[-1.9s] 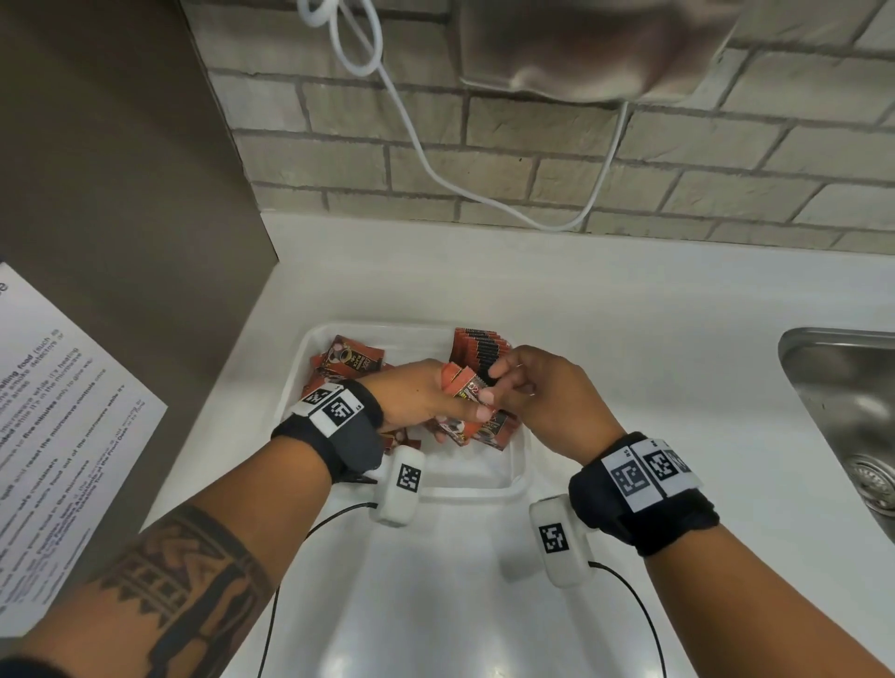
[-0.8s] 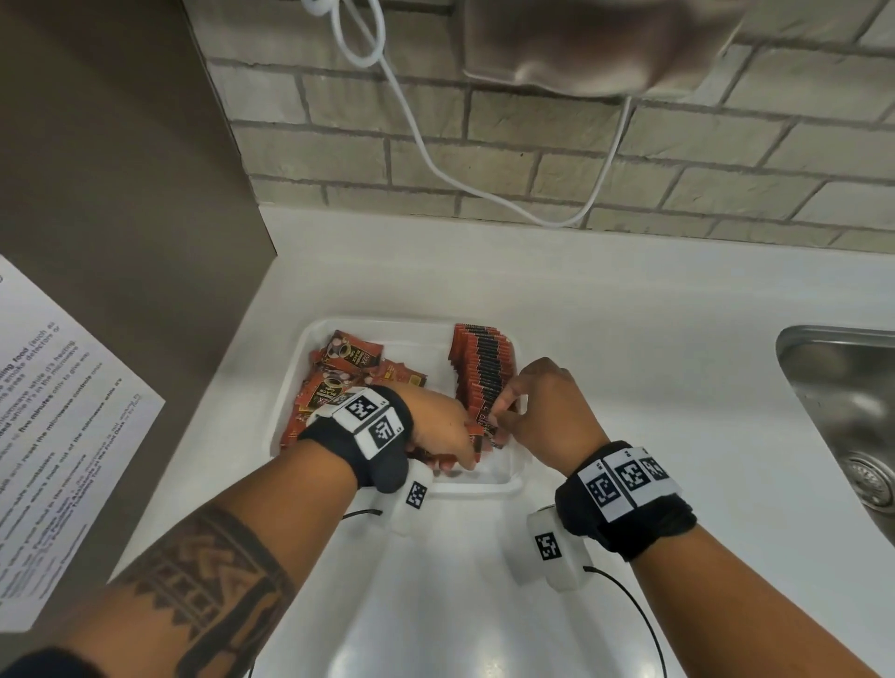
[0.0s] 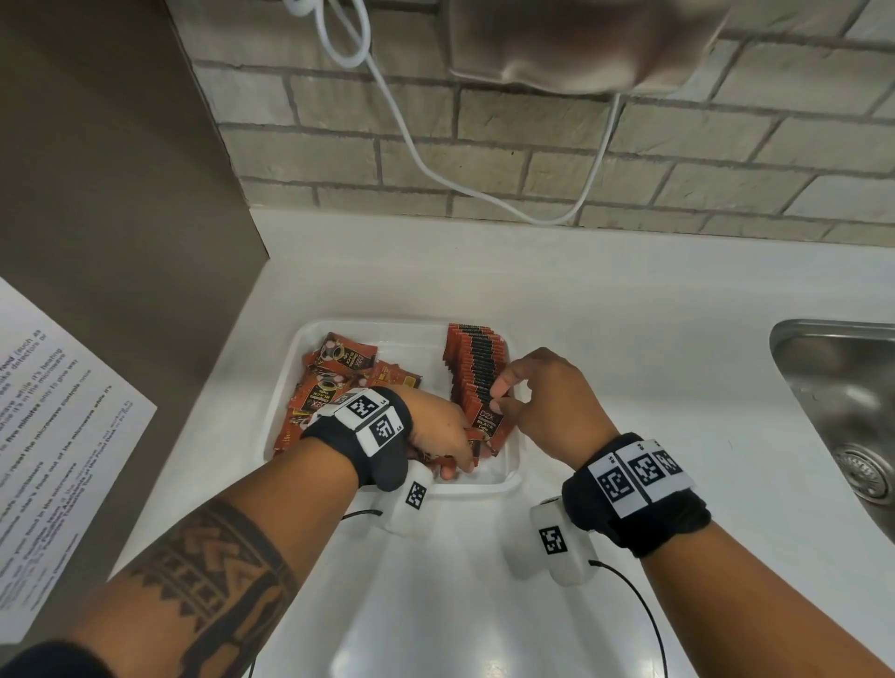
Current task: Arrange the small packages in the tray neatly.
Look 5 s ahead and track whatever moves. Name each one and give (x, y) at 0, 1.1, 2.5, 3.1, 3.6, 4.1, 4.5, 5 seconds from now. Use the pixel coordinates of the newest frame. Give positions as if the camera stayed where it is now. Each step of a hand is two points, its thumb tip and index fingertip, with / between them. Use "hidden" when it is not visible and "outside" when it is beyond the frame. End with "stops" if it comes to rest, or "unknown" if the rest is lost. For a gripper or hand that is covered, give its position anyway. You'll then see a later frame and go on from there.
small bunch of orange coffee sachets: (447, 461) (448, 452) (448, 460) (447, 460) (447, 462) (445, 465) (446, 461) (405, 381)
left hand: (473, 466)/(457, 472) (460, 461)/(460, 470) (495, 467)/(456, 466) (493, 469)/(463, 468) (490, 468)/(461, 466) (490, 471)/(457, 472) (475, 466)/(456, 470) (426, 411)/(431, 415)
right hand: (493, 403)/(491, 397) (498, 400)/(490, 397) (489, 422)/(491, 416) (498, 401)/(503, 401) (497, 415)/(501, 406) (495, 422)/(495, 412) (500, 407)/(500, 403) (419, 383)/(422, 366)

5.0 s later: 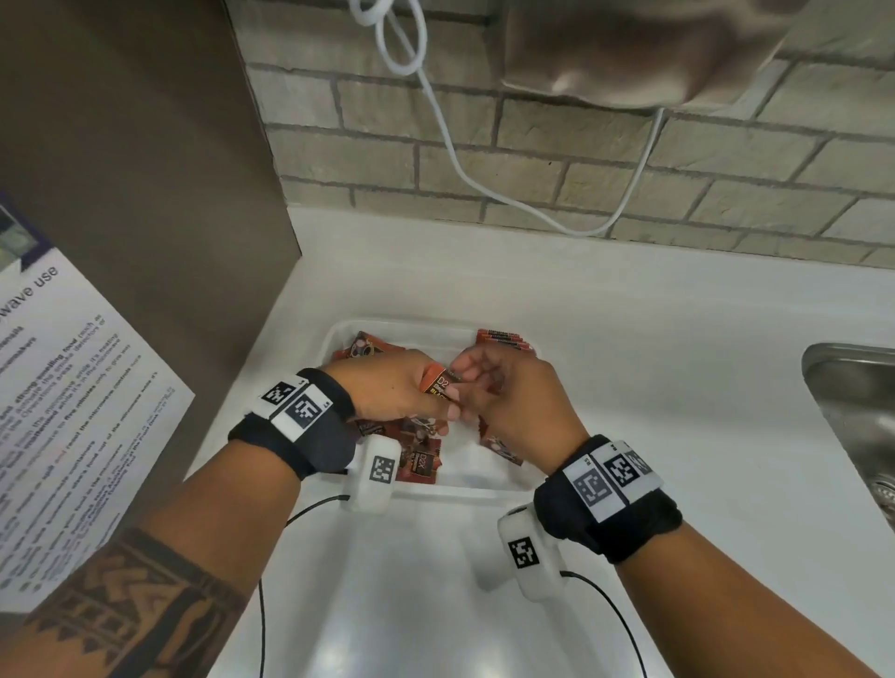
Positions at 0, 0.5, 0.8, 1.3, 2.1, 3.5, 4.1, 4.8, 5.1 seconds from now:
handful of orange coffee sachets: hidden (361, 353) (366, 351) (374, 360) (412, 356) (381, 375) (407, 352) (412, 331) (406, 336)
left hand: (457, 414)/(463, 419) (357, 353)/(374, 348) (372, 359)/(387, 356) (389, 373)/(397, 377) (428, 331)/(435, 350) (395, 352)/(410, 341) (424, 337)/(435, 324) (419, 350)/(428, 332) (418, 335)/(432, 331)
right hand: (453, 386)/(457, 369) (378, 428)/(401, 433) (358, 442)/(402, 409) (377, 438)/(391, 432) (416, 353)/(429, 348) (429, 396)/(440, 396) (417, 373)/(444, 336) (435, 314)/(469, 307) (453, 337)/(457, 313)

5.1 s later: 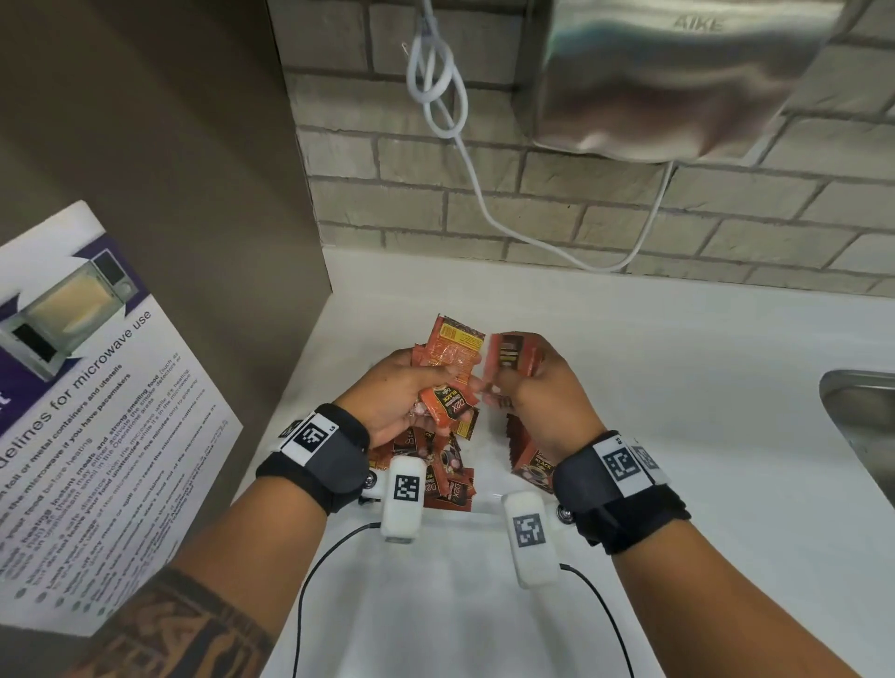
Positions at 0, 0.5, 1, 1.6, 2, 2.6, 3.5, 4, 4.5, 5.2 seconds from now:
handful of orange coffee sachets: (447, 369) (449, 379) (466, 375) (459, 367) (472, 356) (471, 360) (502, 362) (507, 392) (482, 358) (469, 372)
left hand: (460, 368)/(471, 364) (453, 348)/(474, 360) (481, 377)/(485, 351) (463, 342)/(471, 335) (489, 378)/(488, 353) (490, 394)/(489, 377) (506, 373)/(489, 316) (524, 437)/(544, 336) (514, 412)/(485, 270) (503, 373)/(503, 353)
right hand: (491, 369)/(494, 347) (491, 371)/(491, 362) (477, 364)/(494, 341) (461, 386)/(477, 360) (468, 356)/(490, 327) (465, 371)/(477, 339) (500, 358)/(495, 334) (481, 382)/(465, 372) (477, 368)/(472, 366) (491, 350)/(493, 329)

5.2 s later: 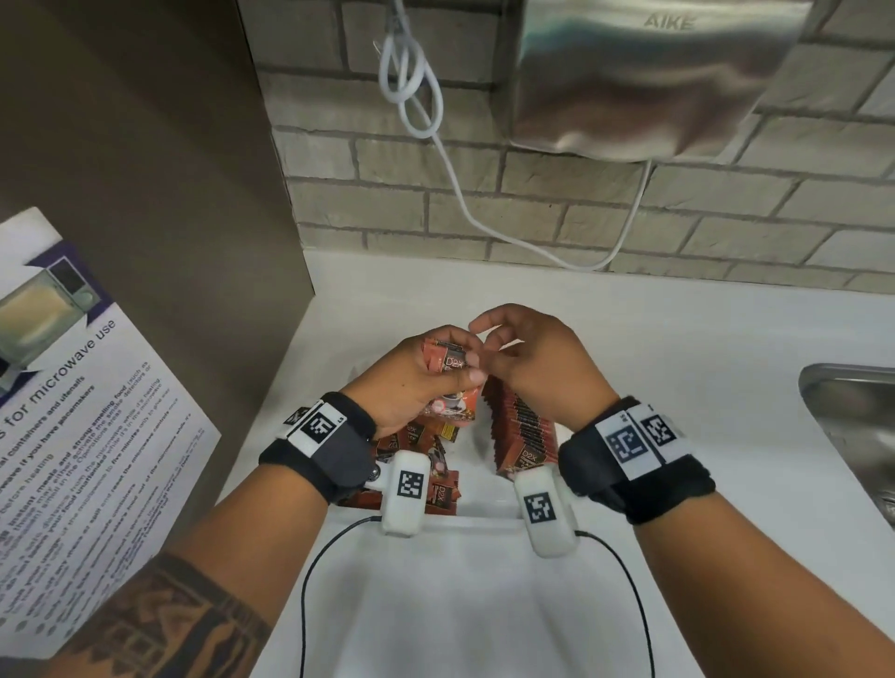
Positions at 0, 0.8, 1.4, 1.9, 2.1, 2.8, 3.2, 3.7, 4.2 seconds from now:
handful of orange coffee sachets: (449, 375) (418, 332) hidden hidden hidden (437, 340) hidden hidden hidden
orange coffee sachet: hidden (461, 331) (466, 374) (465, 370) (466, 373) (466, 373) hidden hidden hidden
left hand: (483, 375)/(483, 355) (451, 349)/(437, 321) (458, 400)/(448, 413) (455, 408)/(450, 416) (446, 404)/(443, 404) (465, 356)/(465, 346) (457, 391)/(434, 406) (471, 398)/(450, 411) (468, 406)/(446, 423)
right hand: (471, 353)/(473, 331) (476, 316)/(477, 316) (474, 360)/(472, 366) (471, 358)/(465, 351) (476, 344)/(471, 342) (453, 344)/(456, 331) (478, 351)/(473, 355) (475, 358)/(473, 355) (485, 346)/(473, 350)

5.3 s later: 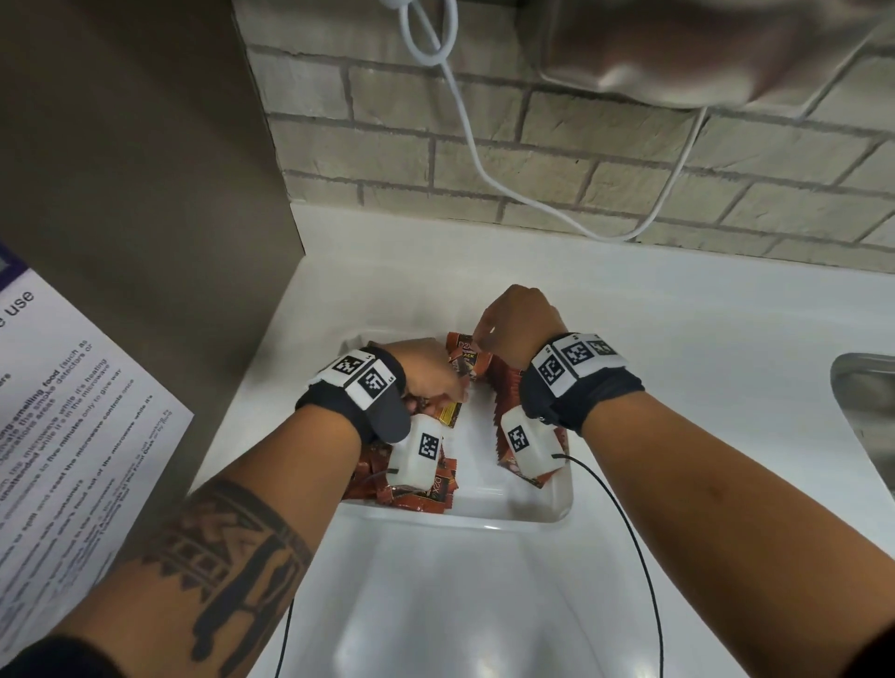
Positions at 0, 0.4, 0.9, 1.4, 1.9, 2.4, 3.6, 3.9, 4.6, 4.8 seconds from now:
left hand: (462, 396)/(444, 407) (472, 387)/(450, 400) (472, 391)/(449, 405) (474, 363)/(474, 352) (452, 386)/(433, 389) (442, 398)/(438, 404) (488, 349)/(483, 345) (433, 380)/(405, 381) (466, 401)/(445, 408) (466, 399)/(444, 407)
right hand: (483, 324)/(483, 324) (482, 328)/(482, 329) (486, 333)/(475, 333) (473, 333)/(474, 325) (486, 329)/(481, 335) (481, 327)/(480, 330) (474, 330)/(471, 324) (489, 328)/(487, 332) (484, 341)/(483, 342) (486, 346)/(475, 347)

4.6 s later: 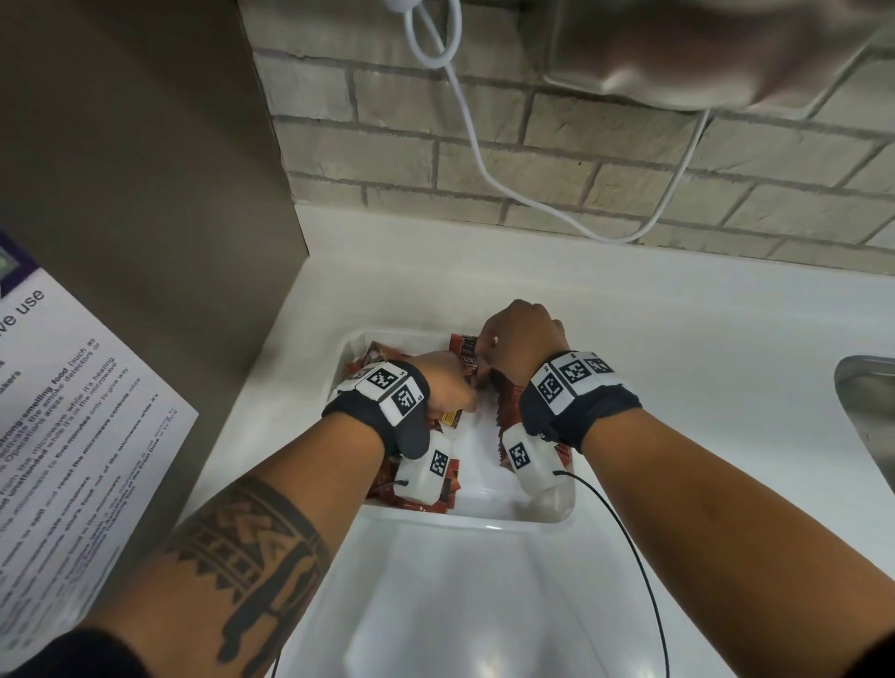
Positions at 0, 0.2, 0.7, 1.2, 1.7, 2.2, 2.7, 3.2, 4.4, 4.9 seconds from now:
orange coffee sachet: hidden hidden hidden hidden (468, 347) (468, 357) (470, 358) (471, 363) stops
left hand: (469, 401)/(447, 408) (468, 400)/(447, 407) (474, 392)/(456, 402) (463, 388)/(476, 381) (461, 374)/(438, 366) (458, 391)/(463, 388) (454, 398)/(449, 401) (442, 396)/(437, 398) (416, 422)/(431, 389) (408, 408)/(416, 404)
right hand: (486, 342)/(486, 342) (489, 347)/(477, 348) (497, 350)/(479, 361) (483, 350)/(472, 349) (487, 320)/(481, 324) (485, 336)/(484, 340) (485, 351)/(471, 359) (487, 346)/(472, 344) (419, 445)/(450, 398) (421, 428)/(432, 417)

